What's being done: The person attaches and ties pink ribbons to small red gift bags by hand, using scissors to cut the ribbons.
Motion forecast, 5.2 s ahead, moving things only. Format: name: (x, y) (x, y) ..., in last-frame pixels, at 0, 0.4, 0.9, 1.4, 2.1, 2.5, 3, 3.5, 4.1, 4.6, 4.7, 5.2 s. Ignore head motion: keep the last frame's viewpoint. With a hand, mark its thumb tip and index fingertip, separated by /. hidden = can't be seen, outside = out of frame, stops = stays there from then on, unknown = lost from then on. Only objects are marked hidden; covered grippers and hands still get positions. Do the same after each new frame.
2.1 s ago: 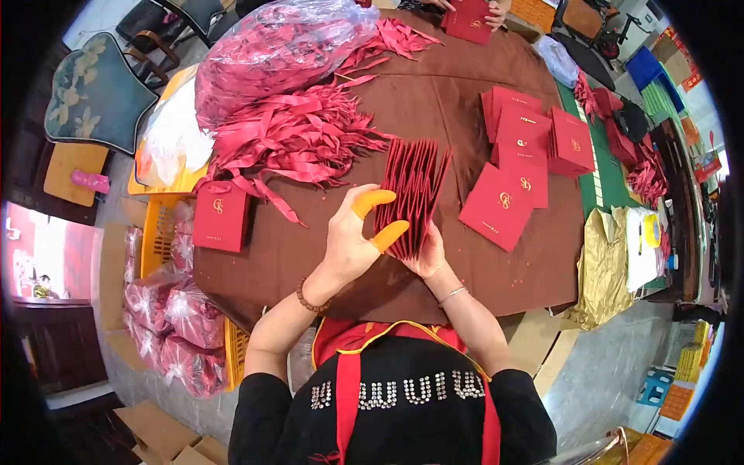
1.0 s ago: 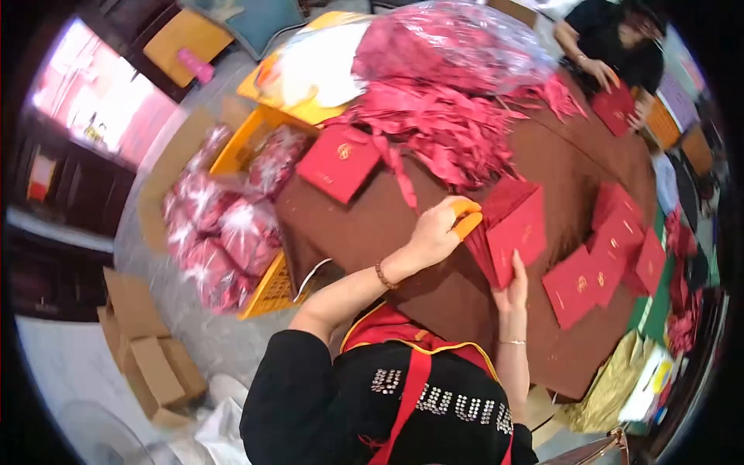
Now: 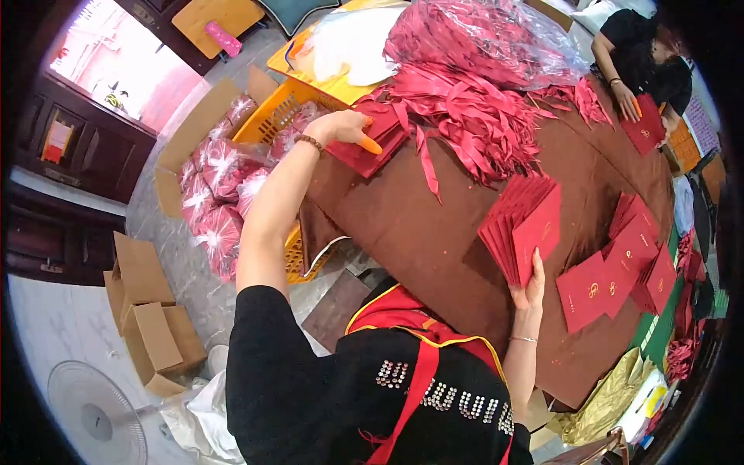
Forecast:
stack of flat red gift bags: (522, 228) (520, 229) (530, 223) (542, 219) stops
red gift bag with gold logo: (585, 293) (585, 293) (585, 293) (585, 293) (564, 314) (536, 317) (519, 318) (517, 315) (509, 320) (523, 312) (533, 301) (504, 310)
red gift bag with gold logo: (617, 279) (617, 279) (617, 279) (617, 279) (617, 279) (617, 279) (633, 254) (638, 255) (641, 231) (647, 226) stops
left hand: (379, 153)/(363, 129) (376, 162)/(374, 126) (382, 151)/(375, 120) (513, 247)/(531, 210) (561, 314)/(579, 266) (541, 310)/(558, 277) (520, 311)/(539, 276) (518, 306)/(536, 276) (507, 310)/(526, 280) (525, 294)/(537, 268) (531, 282)/(541, 254) (502, 295)/(511, 273)
right hand: (538, 250)/(525, 238) (538, 252)/(525, 239) (536, 236)/(555, 226) (575, 250)/(608, 247) (586, 327)/(618, 316) (618, 309)/(612, 297) (626, 253)/(624, 266) (629, 256)/(625, 279) (633, 235)/(643, 249) (650, 233)/(658, 240) (653, 229)/(653, 219) (525, 289)/(533, 278)

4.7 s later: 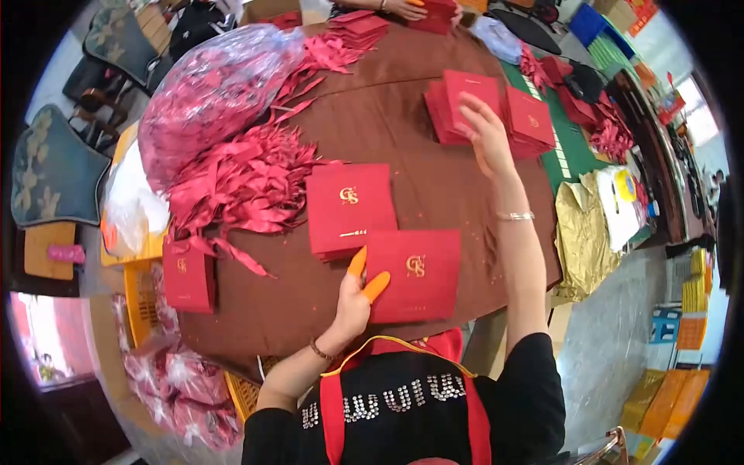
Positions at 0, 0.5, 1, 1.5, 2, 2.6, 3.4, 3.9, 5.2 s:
stack of flat red gift bags: (351, 209) (351, 209) (351, 209) (351, 209) (351, 209) (359, 186) stops
red gift bag with gold logo: (413, 276) (398, 302) (397, 300) (410, 294) (409, 294) (409, 294) (409, 294) (395, 315) (389, 322)
red gift bag with gold logo: hidden hidden (345, 154) (358, 147) (353, 191) (360, 185) stops
pink satin ribbon: hidden hidden hidden hidden hidden hidden (276, 238) (248, 301) (297, 297)
left hand: (387, 276)/(375, 244) (380, 302)/(371, 277) (302, 217)/(291, 209) (344, 134)/(325, 107) (326, 200)/(304, 185) (338, 218)/(315, 197) (270, 245)/(268, 239) (303, 281)/(295, 265) (362, 304)/(361, 299)
right hand: (466, 107)/(460, 96) (392, 280)/(391, 265) (379, 276)/(374, 262) (387, 273)/(382, 255) (395, 203)/(399, 184) (372, 185)/(385, 158) (417, 239)/(415, 231) (391, 300)/(393, 283) (383, 298)/(378, 292)

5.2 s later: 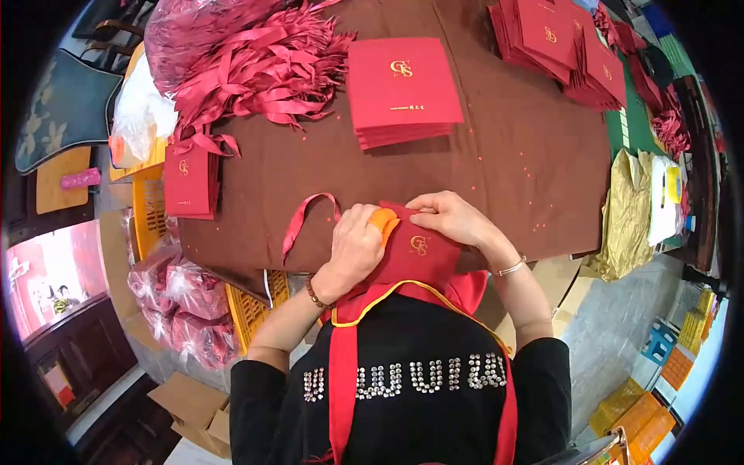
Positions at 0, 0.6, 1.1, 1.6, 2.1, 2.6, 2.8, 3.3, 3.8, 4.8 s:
red gift bag with gold logo: (414, 249) (414, 250) (415, 247) (389, 251) (388, 253) (386, 252) (385, 248) (393, 243) (391, 246) (391, 249)
pink satin ribbon: (309, 205) (311, 209) (305, 214) (354, 239) (348, 245) (348, 243) (371, 234) (363, 229) (310, 241) (385, 219)
left hand: (386, 223)/(386, 216) (388, 228)/(388, 219) (391, 237)/(395, 222) (384, 208)/(389, 211) (381, 233)/(381, 231) (384, 211)/(396, 205) (376, 170)/(376, 171) (345, 251)/(335, 236) (256, 274)/(290, 237) (386, 222)/(391, 211)
right hand: (413, 219)/(407, 211) (411, 223)/(406, 210) (412, 222)/(405, 212) (396, 236)/(397, 223) (393, 245)/(395, 230) (392, 244)/(390, 231) (389, 233)/(384, 220) (417, 228)/(419, 200) (418, 238)/(418, 211) (426, 238)/(427, 219)

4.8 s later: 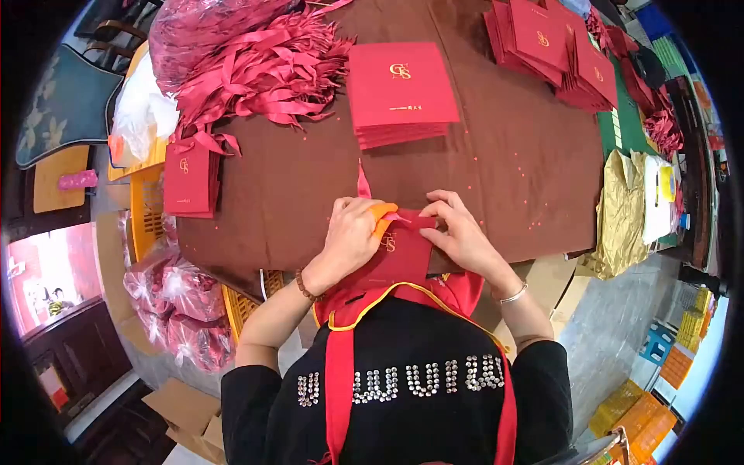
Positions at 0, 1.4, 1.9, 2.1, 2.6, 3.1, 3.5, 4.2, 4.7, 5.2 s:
red gift bag with gold logo: (389, 248) (391, 248) (388, 249) (387, 247) (372, 262) (368, 268) (365, 264) (347, 265) (342, 262) (359, 236)
pink satin ribbon: (384, 216) (342, 235) (343, 236) (341, 238) (367, 291) (354, 294) (353, 292) (335, 300) (338, 215) (386, 133)
left hand: (385, 219)/(390, 208) (394, 238)/(392, 230) (401, 242)/(395, 240) (401, 245)/(396, 238) (381, 216)/(380, 211) (378, 238)/(373, 238) (387, 233)/(382, 231) (356, 212)/(354, 227) (346, 143)/(346, 155) (359, 223)/(398, 220)
right hand: (424, 234)/(425, 217) (417, 232)/(422, 219) (418, 237)/(417, 227) (420, 239)/(420, 229) (402, 263)/(410, 239) (389, 260)/(399, 246) (395, 255)/(399, 243) (384, 260)/(383, 252) (376, 263)/(373, 242) (405, 225)/(417, 193)

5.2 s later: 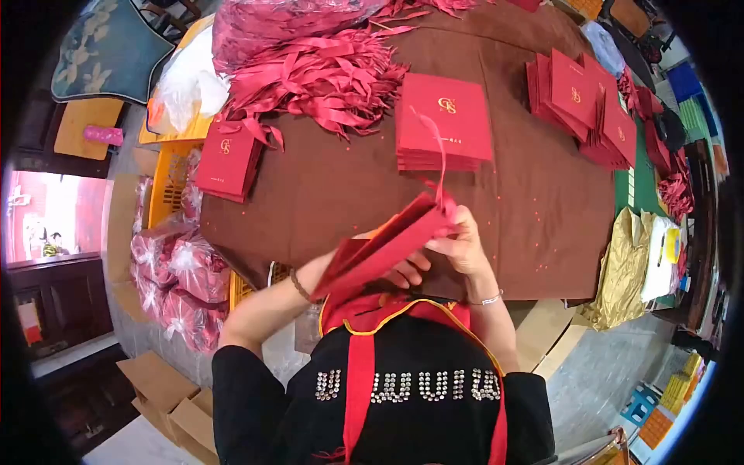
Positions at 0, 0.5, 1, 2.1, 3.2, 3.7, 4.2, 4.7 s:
red gift bag with gold logo: (387, 246) (411, 242) (414, 241) (408, 259) (406, 264) (405, 266) (394, 269) (386, 271)
pink satin ribbon: (439, 157) (382, 190) (421, 209) stops
pink satin ribbon: hidden hidden (363, 126) (358, 255) (331, 233) (331, 228) (382, 276) (364, 275)
left hand: (391, 233)/(424, 238) (358, 204)/(357, 197) (355, 132)/(356, 126) (380, 226)/(384, 213) (384, 247)/(379, 247) (387, 253)/(383, 247) (389, 231)/(392, 228) (382, 246)/(383, 246)
right hand: (430, 244)/(447, 217) (448, 216)/(448, 210) (452, 220)/(449, 212) (413, 233)/(419, 223) (417, 238)/(413, 224) (414, 243)/(412, 233) (403, 254)/(404, 241) (384, 267)/(398, 250)

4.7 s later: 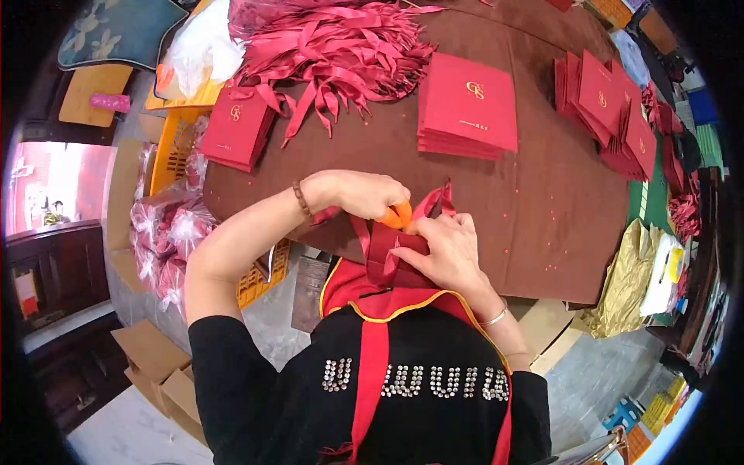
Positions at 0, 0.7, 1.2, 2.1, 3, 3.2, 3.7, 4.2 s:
red gift bag with gold logo: (398, 256) (391, 255) (402, 250) (412, 248) (416, 247) (421, 248) stops
pink satin ribbon: (374, 258) (364, 253) (362, 236) (354, 217) (375, 217) (372, 216) (382, 216) (371, 222)
left hand: (396, 228)/(397, 229) (390, 235)/(391, 233) (411, 200)/(412, 200) (286, 242)/(317, 210) (419, 239)/(427, 225) (419, 252)/(421, 240) (427, 236)/(436, 225) (424, 237)/(427, 229)
right hand: (397, 251)/(413, 235) (395, 247)/(408, 238) (414, 238)/(412, 226) (449, 242)/(456, 221) (452, 228)/(453, 229) (450, 237)/(457, 232) (447, 241)/(451, 231) (446, 242)/(450, 234)

